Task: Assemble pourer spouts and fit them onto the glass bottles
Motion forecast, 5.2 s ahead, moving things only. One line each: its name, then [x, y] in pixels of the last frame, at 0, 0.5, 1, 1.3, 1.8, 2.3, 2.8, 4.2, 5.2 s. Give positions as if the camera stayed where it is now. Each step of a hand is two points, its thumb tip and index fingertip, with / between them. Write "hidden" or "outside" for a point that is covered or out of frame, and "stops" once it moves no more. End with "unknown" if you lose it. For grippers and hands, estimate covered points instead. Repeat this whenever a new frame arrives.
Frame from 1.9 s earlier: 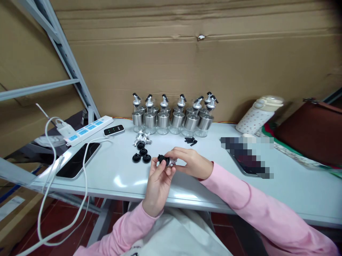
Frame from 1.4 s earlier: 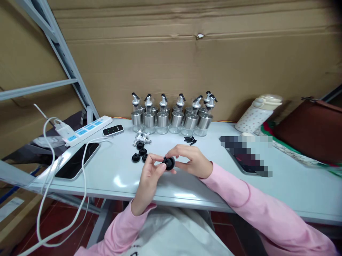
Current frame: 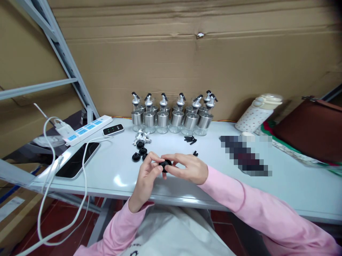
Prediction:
black rubber stopper: [165, 166] [165, 166] [164, 160] [165, 158] [166, 161] [166, 162] [167, 165] [163, 161] [161, 166]
black spout lever: hidden hidden hidden hidden hidden hidden hidden [188, 138] [179, 151]
left hand: [162, 165]/[162, 164] [163, 165]/[162, 165] [160, 161]/[159, 159] [167, 164]/[163, 154] [165, 165]/[166, 158] [165, 166]/[168, 159] [166, 171]/[165, 164] [166, 162]/[163, 150] [162, 169]/[165, 153]
right hand: [168, 169]/[161, 164] [171, 169]/[161, 167] [174, 165]/[166, 155] [169, 163]/[165, 157] [169, 165]/[165, 158] [171, 167]/[167, 159] [174, 170]/[168, 163] [189, 135]/[185, 135] [178, 151]/[185, 148]

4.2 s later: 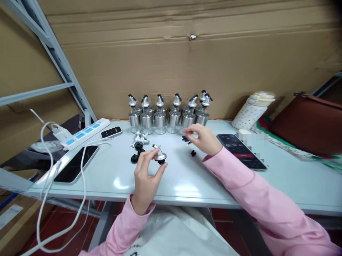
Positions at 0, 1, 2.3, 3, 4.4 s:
silver pourer spout: [160, 155] [162, 161] [167, 163] [166, 163] hidden
black spout lever: [185, 138] [177, 151] [171, 159] [171, 159] hidden
left hand: [164, 163]/[161, 151] [160, 169]/[163, 153] [162, 174]/[166, 162] [163, 172]/[164, 164] [162, 166]/[165, 161]
right hand: [186, 134]/[182, 135] [176, 151]/[183, 148] [175, 168]/[171, 155] [172, 168]/[169, 154] unknown

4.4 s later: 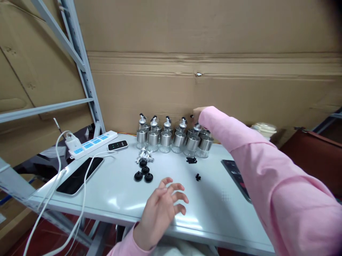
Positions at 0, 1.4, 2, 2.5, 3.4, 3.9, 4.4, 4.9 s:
silver pourer spout: hidden [192, 138] [185, 152] [191, 158] [181, 163] [175, 149] [200, 130] [214, 119]
black rubber stopper: hidden hidden [183, 159] [182, 161] [179, 166] [173, 157] hidden hidden
black spout lever: hidden hidden hidden hidden hidden [178, 141] [204, 124] [218, 114]
glass bottle with steel sleeve: hidden [173, 185] [171, 186] [174, 186] [170, 187] [168, 183] [189, 158] [204, 140]
left hand: [168, 187]/[170, 182] [162, 181]/[168, 181] [162, 181]/[171, 180] [163, 181]/[167, 182] [162, 182]/[168, 182] [160, 181]/[169, 179] [164, 181]/[168, 181] [165, 182]/[168, 181]

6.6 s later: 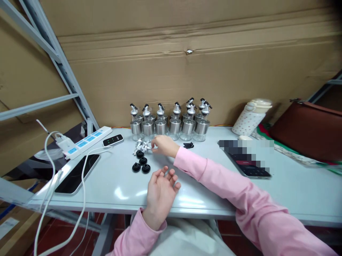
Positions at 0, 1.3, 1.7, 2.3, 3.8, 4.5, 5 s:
silver pourer spout: [149, 148] [170, 166] [168, 164] [167, 163] [172, 166] stops
small black spout cap: hidden hidden hidden [194, 160] hidden [177, 154] [178, 155]
left hand: [163, 169]/[166, 169] [171, 169]/[172, 176] [168, 168]/[168, 178] [167, 168]/[168, 177] [170, 170]/[171, 181] stops
right hand: [153, 149]/[153, 148] [169, 159]/[169, 161] [186, 154]/[187, 154] [191, 159]/[193, 160] [177, 155]/[167, 156] [177, 155]/[174, 153] [179, 154]/[179, 152]

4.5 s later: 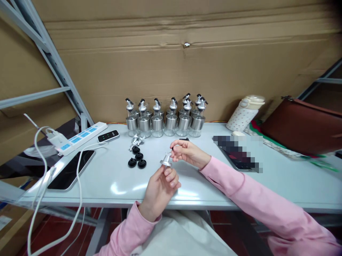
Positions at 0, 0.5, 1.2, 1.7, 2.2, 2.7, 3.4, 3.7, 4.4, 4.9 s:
silver pourer spout: [166, 160] [166, 160] [172, 164] [152, 159] [123, 155] [134, 153] [161, 159] [165, 161] [169, 152] [173, 149]
small black spout cap: [173, 149] [174, 149] hidden hidden [150, 174] [157, 166] [167, 153] [170, 154] [173, 145] [179, 142]
left hand: [165, 165]/[166, 175] [166, 164]/[166, 174] [169, 165]/[167, 178] [152, 163]/[152, 173] [127, 160]/[126, 169] [135, 158]/[134, 167] [159, 163]/[158, 173] [162, 162]/[161, 175] [166, 173]/[168, 171] [143, 169]/[150, 156]
right hand: [173, 150]/[170, 148] [174, 149]/[174, 147] [175, 164]/[177, 158] [169, 153]/[168, 152] [161, 171]/[153, 160] [155, 182]/[153, 184] [168, 154]/[166, 153] [171, 155]/[161, 155] [173, 145]/[166, 149] [176, 141]/[173, 145]

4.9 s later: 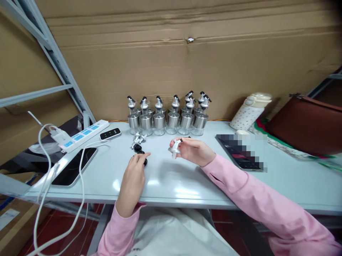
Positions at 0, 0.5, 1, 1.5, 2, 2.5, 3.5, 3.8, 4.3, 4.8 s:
silver pourer spout: [175, 147] [175, 155] [179, 154] [183, 152] [183, 143] [173, 152] [168, 159] [168, 158] [168, 154] [166, 157]
small black spout cap: [181, 141] [177, 147] [180, 145] [183, 142] [189, 135] [181, 145] [178, 152] [177, 152] hidden hidden
black rubber stopper: [145, 161] [153, 158] [167, 162] [169, 162] [169, 161] [171, 162] [164, 165] [164, 164] [167, 160] [165, 162]
left hand: [144, 167]/[151, 155] [148, 162]/[151, 150] [160, 165]/[156, 157] [164, 167]/[166, 156] [167, 164]/[167, 161] [169, 164]/[172, 164] [161, 163]/[164, 162] [160, 163]/[160, 167] [168, 168]/[163, 164] [163, 167]/[161, 164]
right hand: [178, 139]/[175, 144] [176, 144]/[170, 151] [179, 143]/[174, 153] [182, 140]/[178, 151] [187, 132]/[180, 139] [181, 144]/[172, 148] [178, 152]/[167, 155] [176, 151]/[165, 152] [168, 163]/[165, 156] [169, 166]/[164, 158]

